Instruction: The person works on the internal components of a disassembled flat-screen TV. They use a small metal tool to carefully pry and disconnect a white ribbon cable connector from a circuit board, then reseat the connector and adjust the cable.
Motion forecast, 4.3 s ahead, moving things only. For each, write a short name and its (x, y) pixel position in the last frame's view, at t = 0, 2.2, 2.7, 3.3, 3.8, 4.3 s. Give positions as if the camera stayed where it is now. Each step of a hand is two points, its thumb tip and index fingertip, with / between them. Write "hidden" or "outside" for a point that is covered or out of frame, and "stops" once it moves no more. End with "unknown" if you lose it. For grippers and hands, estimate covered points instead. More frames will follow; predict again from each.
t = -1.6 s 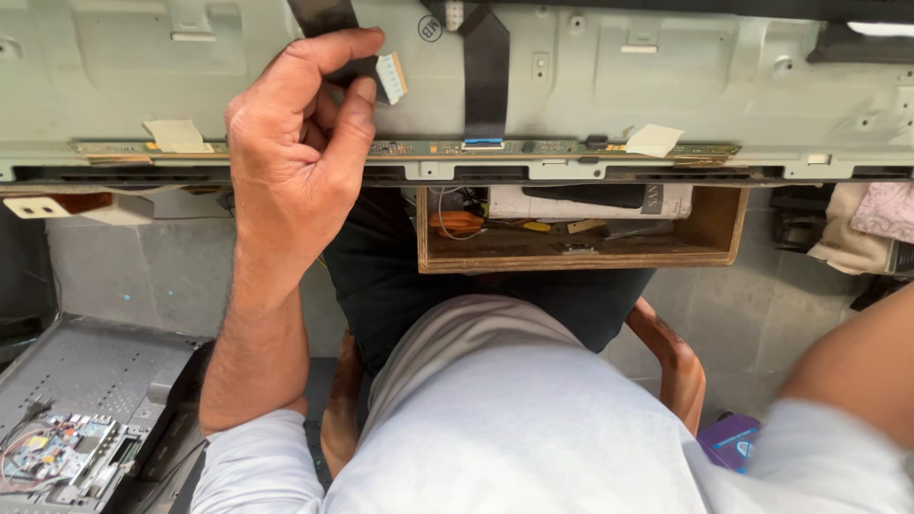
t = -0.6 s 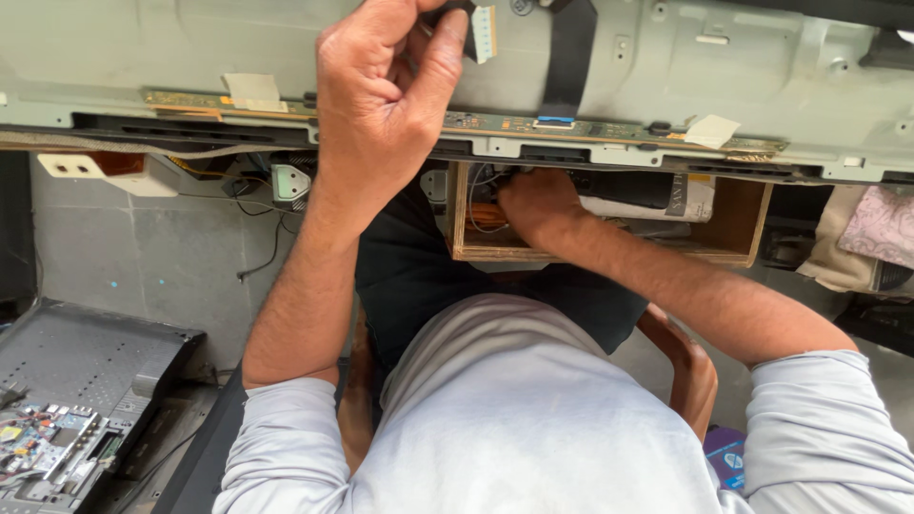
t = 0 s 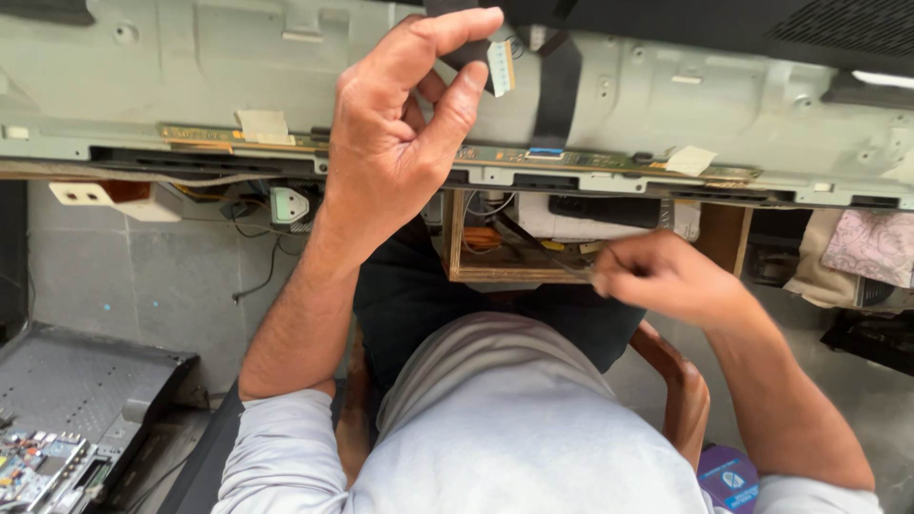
flat ribbon cable with white connector: (471, 51) outside outside outside outside outside
right hand: (609, 287)/(610, 295) outside unknown

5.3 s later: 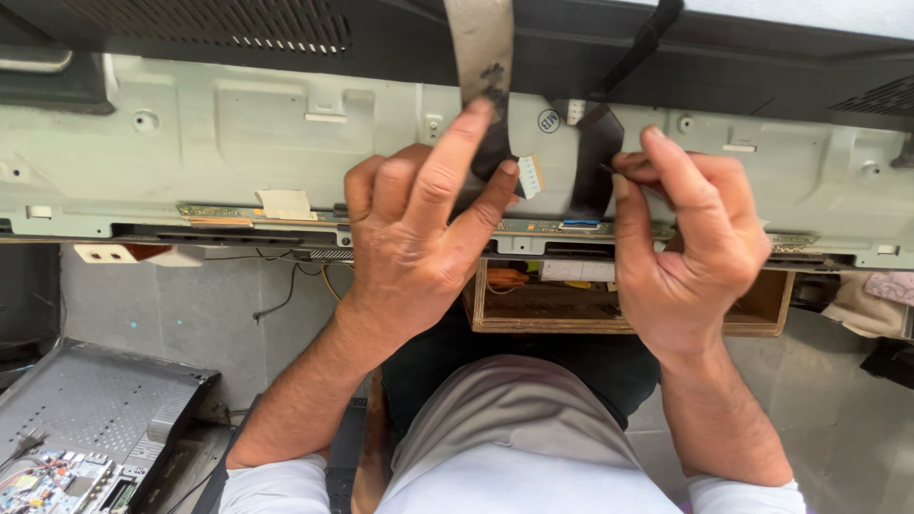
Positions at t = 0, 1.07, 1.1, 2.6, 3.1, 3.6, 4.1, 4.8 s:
flat ribbon cable with white connector: (486, 74) (497, 73) (498, 73) (511, 69) stops
small metal blade tool: (623, 170) (583, 168) (583, 167) (583, 173) (575, 171) (573, 172) stops
left hand: (499, 194)/(511, 164) (505, 212)/(525, 171) (505, 212)/(525, 172) (502, 208)/(511, 171) (496, 205)/(503, 171) (492, 203)/(499, 169) stops
right hand: (627, 177)/(648, 136) (580, 175)/(590, 166) (581, 175)/(590, 167) (568, 170)/(579, 170) (556, 166)/(567, 162) (556, 168)/(566, 166) (553, 168)/(564, 164) (550, 163)/(559, 164)

